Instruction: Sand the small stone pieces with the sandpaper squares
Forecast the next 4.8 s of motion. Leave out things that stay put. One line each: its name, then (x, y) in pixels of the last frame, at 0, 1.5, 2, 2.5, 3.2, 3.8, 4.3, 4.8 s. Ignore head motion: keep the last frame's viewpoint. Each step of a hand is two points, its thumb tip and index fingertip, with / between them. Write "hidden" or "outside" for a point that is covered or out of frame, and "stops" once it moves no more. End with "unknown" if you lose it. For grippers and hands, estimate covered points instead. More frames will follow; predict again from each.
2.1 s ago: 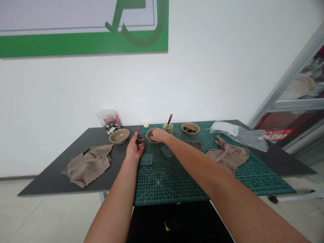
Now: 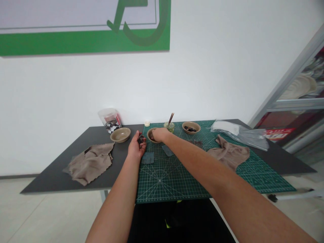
right hand: (151, 138)/(154, 135) (151, 136)/(153, 134) (155, 124)/(154, 125) (152, 127)/(152, 130) (153, 135)/(155, 135) (140, 137)/(140, 134) (150, 127)/(149, 129) (150, 138)/(151, 139)

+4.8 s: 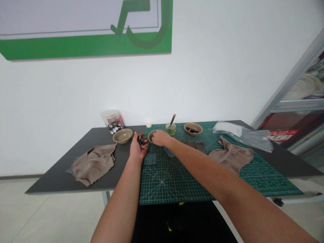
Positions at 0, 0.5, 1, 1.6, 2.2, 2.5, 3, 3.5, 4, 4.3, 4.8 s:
handful of small dark stones: (141, 140) (145, 140) (145, 141) (146, 142) (148, 142) (145, 141) stops
left hand: (136, 132)/(143, 135) (143, 131)/(147, 132) (144, 130)/(148, 134) (144, 130)/(149, 135) (146, 131)/(151, 137) (144, 131)/(149, 135) (142, 131)/(147, 133) stops
right hand: (152, 139)/(153, 140) (149, 133)/(147, 130) (145, 136)/(142, 135) (149, 138)/(145, 135) (151, 139)/(147, 138) (150, 138)/(146, 136) (158, 136)/(157, 134) (155, 135)/(154, 132) (146, 137)/(144, 134) (147, 136)/(145, 136) (144, 138)/(146, 136)

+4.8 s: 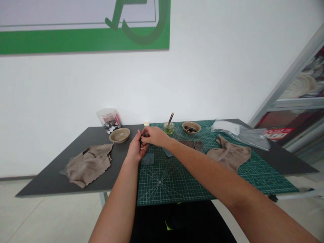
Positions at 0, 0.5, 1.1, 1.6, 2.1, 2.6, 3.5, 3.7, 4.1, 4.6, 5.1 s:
handful of small dark stones: (143, 140) (141, 140) (143, 141) (143, 142) (142, 141) (139, 141) (144, 142) (144, 141) (141, 142) (137, 143) (143, 143)
left hand: (140, 129)/(144, 134) (138, 129)/(143, 136) (139, 128)/(148, 135) (138, 128)/(148, 136) (139, 129)/(146, 135) (143, 138)/(143, 134) (141, 129)/(148, 137) (140, 130)/(147, 137) (140, 133)/(144, 136) (135, 137)/(138, 136) (139, 132)/(145, 135)
right hand: (142, 138)/(143, 135) (152, 138)/(155, 135) (145, 141)/(142, 141) (145, 142)/(141, 139) (147, 131)/(146, 128) (155, 138)/(156, 137) (145, 140)/(143, 139) (143, 139)/(142, 138) (153, 132)/(153, 130) (160, 135)/(159, 134) (146, 142)/(141, 142)

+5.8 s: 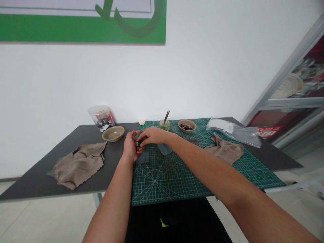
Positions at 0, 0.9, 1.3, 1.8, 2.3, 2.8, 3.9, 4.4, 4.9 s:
handful of small dark stones: (138, 143) (136, 144) (140, 142) (145, 139) (150, 136) stops
worn gray sandpaper square: (194, 142) (194, 142) (194, 142) (194, 142) (194, 142) (194, 142) (194, 142) (193, 143) (184, 133)
left hand: (135, 131)/(141, 132) (132, 132)/(136, 134) (128, 131)/(136, 134) (132, 132)/(139, 134) (134, 137)/(136, 135) (135, 141)/(135, 135) (172, 169)/(176, 164) (180, 160)/(182, 156) (179, 141)/(177, 138)
right hand: (142, 146)/(136, 144) (143, 135)/(143, 134) (137, 144)/(132, 144) (141, 136)/(138, 133) (156, 133)/(155, 129) (154, 133)/(153, 131) (196, 158)/(196, 148) (195, 148)/(192, 147) (185, 134)/(185, 132)

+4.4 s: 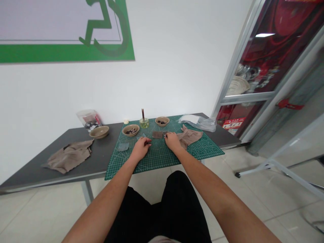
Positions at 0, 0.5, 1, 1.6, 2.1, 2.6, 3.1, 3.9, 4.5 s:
worn gray sandpaper square: (166, 134) (156, 126) (150, 128) (151, 131) stops
left hand: (150, 145)/(152, 142) (150, 132)/(149, 130) stops
right hand: (165, 137)/(165, 137) (155, 126)/(156, 125) (152, 128)/(153, 129) (148, 129)/(150, 129) (147, 129)/(151, 125) (148, 128)/(150, 128) stops

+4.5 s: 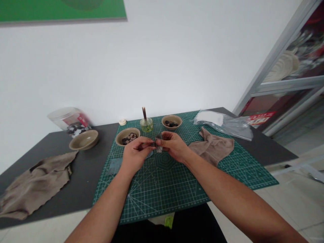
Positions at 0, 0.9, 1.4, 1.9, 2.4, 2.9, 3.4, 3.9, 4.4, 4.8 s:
small dark stone piece: (154, 144) (153, 140) (152, 141) (153, 142) (154, 140) (153, 141) (150, 141) (147, 139) (151, 142) (145, 170)
worn gray sandpaper square: (159, 144) (159, 140) (159, 141) (159, 142) (161, 137) (159, 138) (163, 134) (154, 139) (159, 139) (166, 154)
left hand: (154, 146)/(152, 143) (154, 144)/(151, 139) (154, 144)/(150, 140) (153, 145)/(150, 142) (154, 143)/(153, 138) (155, 146)/(154, 144) (153, 143)/(150, 140) (147, 139)/(148, 136) (152, 144)/(147, 138) (148, 175)/(139, 170)
right hand: (156, 141)/(159, 139) (156, 142)/(157, 140) (156, 143)/(155, 142) (156, 143)/(154, 143) (157, 140)/(160, 136) (157, 141)/(159, 138) (159, 135)/(167, 129) (157, 142)/(160, 136) (158, 149)/(158, 138) (169, 167)/(170, 164)

